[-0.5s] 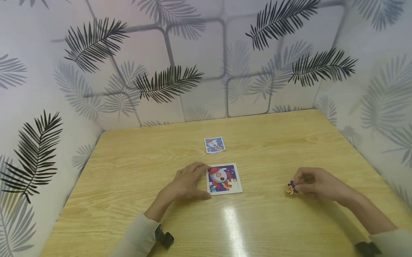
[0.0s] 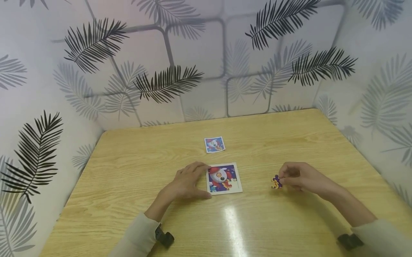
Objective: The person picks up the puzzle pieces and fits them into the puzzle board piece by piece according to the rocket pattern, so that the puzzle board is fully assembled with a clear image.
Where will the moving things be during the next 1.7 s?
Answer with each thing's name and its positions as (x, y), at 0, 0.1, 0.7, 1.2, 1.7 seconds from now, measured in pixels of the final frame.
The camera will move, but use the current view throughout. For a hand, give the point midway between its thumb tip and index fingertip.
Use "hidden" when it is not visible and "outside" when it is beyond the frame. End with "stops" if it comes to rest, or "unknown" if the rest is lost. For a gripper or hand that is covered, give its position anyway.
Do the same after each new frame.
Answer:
purple and orange puzzle piece: (276, 182) (273, 181) (257, 179) (241, 179) (233, 184)
right hand: (275, 176) (273, 175) (258, 173) (243, 173) (235, 176)

